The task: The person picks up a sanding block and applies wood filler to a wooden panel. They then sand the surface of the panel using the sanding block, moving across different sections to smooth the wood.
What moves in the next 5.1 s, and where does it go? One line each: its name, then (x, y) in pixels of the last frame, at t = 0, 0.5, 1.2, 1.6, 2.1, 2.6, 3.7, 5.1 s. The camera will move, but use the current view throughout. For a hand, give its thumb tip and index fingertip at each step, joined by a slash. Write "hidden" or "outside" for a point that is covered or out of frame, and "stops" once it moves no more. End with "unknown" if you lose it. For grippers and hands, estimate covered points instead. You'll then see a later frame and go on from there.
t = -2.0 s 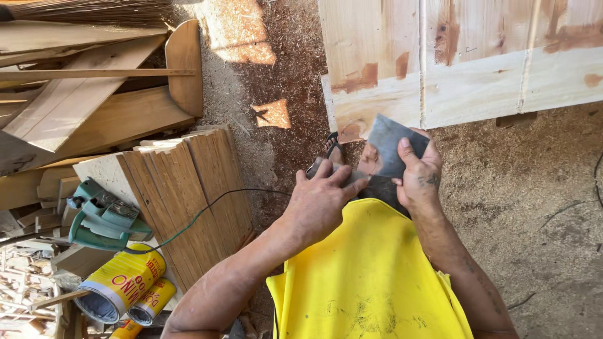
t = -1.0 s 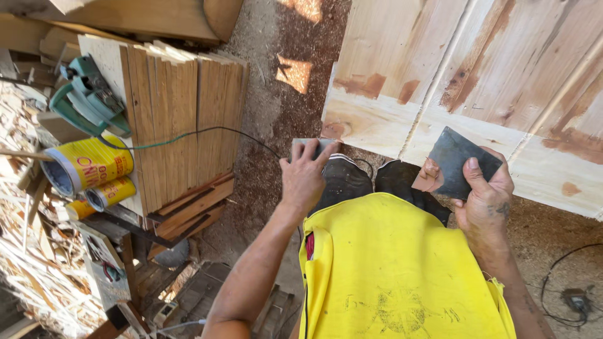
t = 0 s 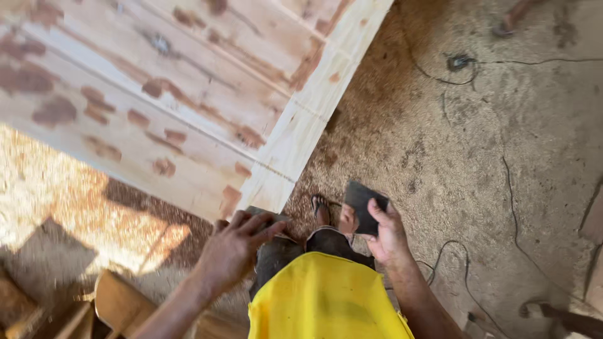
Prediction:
small metal scraper blade: (268, 221) (285, 234) (256, 250) (302, 240) (317, 229) (285, 229) (281, 168) (308, 189)
square metal plate with brown wood filler: (364, 209) (325, 214) (325, 221) (311, 209) (328, 193) (328, 186) (364, 87) (306, 27)
left hand: (255, 246)/(284, 225) (285, 267)/(307, 242) (259, 253)/(263, 241) (296, 256)/(304, 234) (299, 275)/(327, 251) (279, 264)/(291, 228) (297, 166)/(284, 161) (318, 178)/(306, 182)
right hand: (372, 199)/(363, 189) (341, 196)/(324, 193) (324, 206)/(317, 199) (311, 198)/(306, 189) (338, 189)/(331, 181) (330, 172)/(328, 162) (367, 74)/(360, 76) (302, 13)/(300, 18)

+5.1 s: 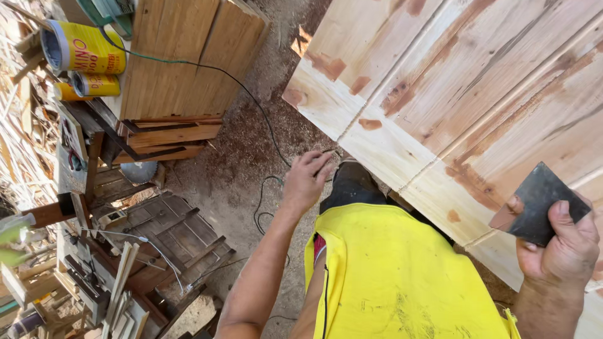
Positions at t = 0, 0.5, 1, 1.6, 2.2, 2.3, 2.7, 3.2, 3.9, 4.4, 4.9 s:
small metal scraper blade: (325, 154) (309, 125) (310, 124) (319, 139) (350, 167) (355, 158) (345, 185) (370, 177) (401, 226) (421, 256) (438, 273)
square metal plate with brown wood filler: (539, 205) (509, 204) (515, 181) (525, 168) (547, 226) (545, 219) (583, 242) (587, 259) outside outside outside
left hand: (333, 167)/(334, 154) (321, 142)/(321, 115) (307, 139)/(314, 119) (324, 152)/(335, 131) (356, 186)/(370, 162) (358, 183)/(369, 160) (352, 196)/(360, 170) (378, 183)/(382, 163) (393, 239)/(413, 218) (410, 267)/(438, 253) (439, 282)/(460, 263)
right hand: (565, 205)/(559, 201) (531, 195)/(524, 190) (532, 172)/(527, 166) (545, 157)/(536, 155) (573, 223)/(568, 216) (567, 221)/(560, 215) outside/(602, 230) outside/(600, 243) outside outside outside

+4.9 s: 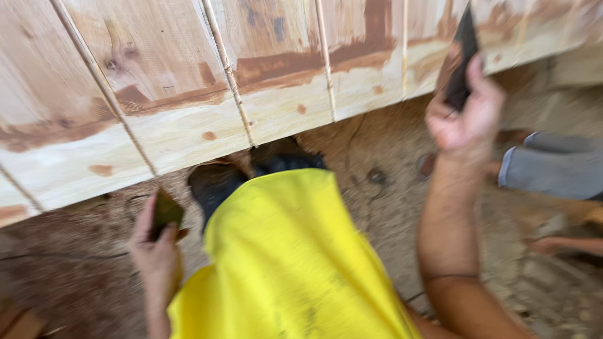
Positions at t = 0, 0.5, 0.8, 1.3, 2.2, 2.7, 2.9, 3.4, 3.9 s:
small metal scraper blade: (167, 215) (181, 173) (210, 190) (186, 171) (212, 152) (130, 160) (93, 79) (86, 60) (104, 88)
square metal plate with brown wood filler: (460, 61) (434, 47) (413, 18) (375, 31) (258, 103) (239, 97) (252, 110) (265, 156) (267, 150)
left hand: (181, 217)/(170, 186) (210, 173)/(184, 158) (223, 186)/(197, 165) (210, 164)/(189, 142) (218, 197)/(229, 139) (127, 181)/(171, 147) (108, 120)/(138, 92) (91, 102)/(127, 98) (117, 112)/(140, 97)
right hand: (492, 54)/(474, 50) (438, 22)/(428, 22) outside/(403, 0) (386, 10)/(366, 3) (254, 83)/(251, 71) (250, 84)/(254, 78) (263, 95)/(265, 88) (278, 150)/(281, 145) (283, 147)/(281, 141)

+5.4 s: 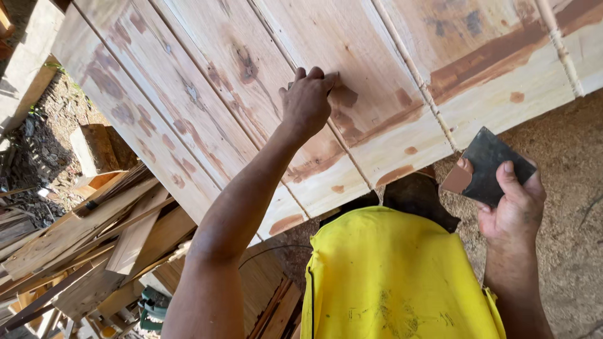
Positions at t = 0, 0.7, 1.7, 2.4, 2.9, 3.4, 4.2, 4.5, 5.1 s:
small metal scraper blade: (318, 83) (315, 100) (322, 123) (338, 143) (337, 139) (355, 184) (382, 152) (413, 115) (407, 63)
square metal plate with brown wood filler: (487, 169) (478, 165) (479, 172) (477, 180) (475, 182) (484, 110) outside (466, 28) (467, 20)
left hand: (323, 96)/(338, 84) (314, 134)/(341, 127) (333, 141)/(344, 123) (335, 166)/(354, 143) (348, 155)/(357, 137) (355, 187)/(356, 158) (404, 148)/(377, 130) (428, 125)/(404, 88) (447, 70)/(445, 33)
right hand: (509, 159)/(507, 154) (495, 169)/(495, 167) (498, 169)/(499, 162) (497, 173)/(497, 167) (491, 176)/(492, 165) (501, 93)/(498, 82) outside (459, 6)/(450, 6) outside

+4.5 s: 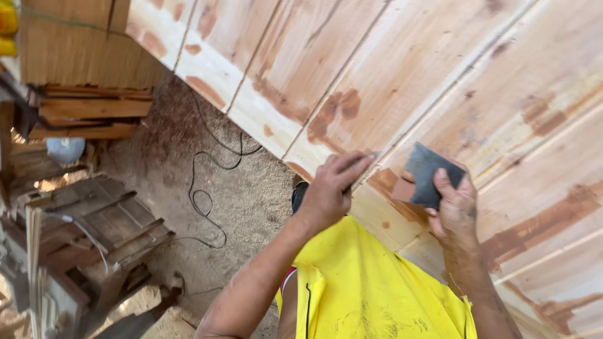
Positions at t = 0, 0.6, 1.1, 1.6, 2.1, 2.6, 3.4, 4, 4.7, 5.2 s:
small metal scraper blade: (354, 168) (391, 155) (407, 163) (389, 126) (516, 16) (517, 15) (472, 28) (437, 57) outside (459, 22)
square metal plate with brown wood filler: (428, 177) (430, 182) (432, 165) (440, 156) (481, 140) (480, 141) (472, 151) stops
left hand: (350, 181)/(374, 154) (390, 186)/(418, 174) (374, 178)/(428, 187) (368, 147)/(391, 159) (480, 34)/(515, 52) (498, 40)/(516, 54) (434, 43)/(451, 63) (421, 74)/(439, 81) outside (450, 19)/(473, 36)
right hand: (443, 168)/(444, 160) (447, 173)/(449, 164) (449, 165)/(446, 156) (460, 158)/(464, 155) (495, 145)/(502, 143) (499, 147)/(503, 146) (484, 157)/(488, 154) stops

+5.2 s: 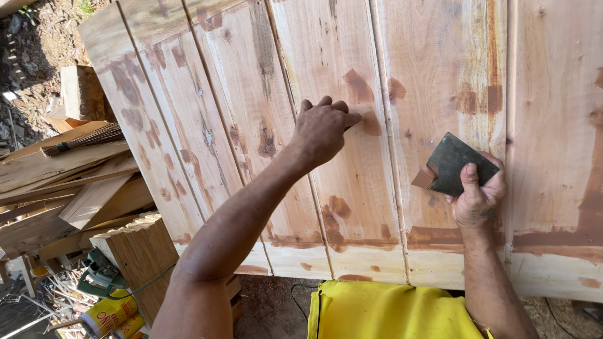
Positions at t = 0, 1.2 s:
small metal scraper blade: (343, 117) (313, 156)
left hand: (335, 123)/(361, 112) (309, 168)/(332, 154)

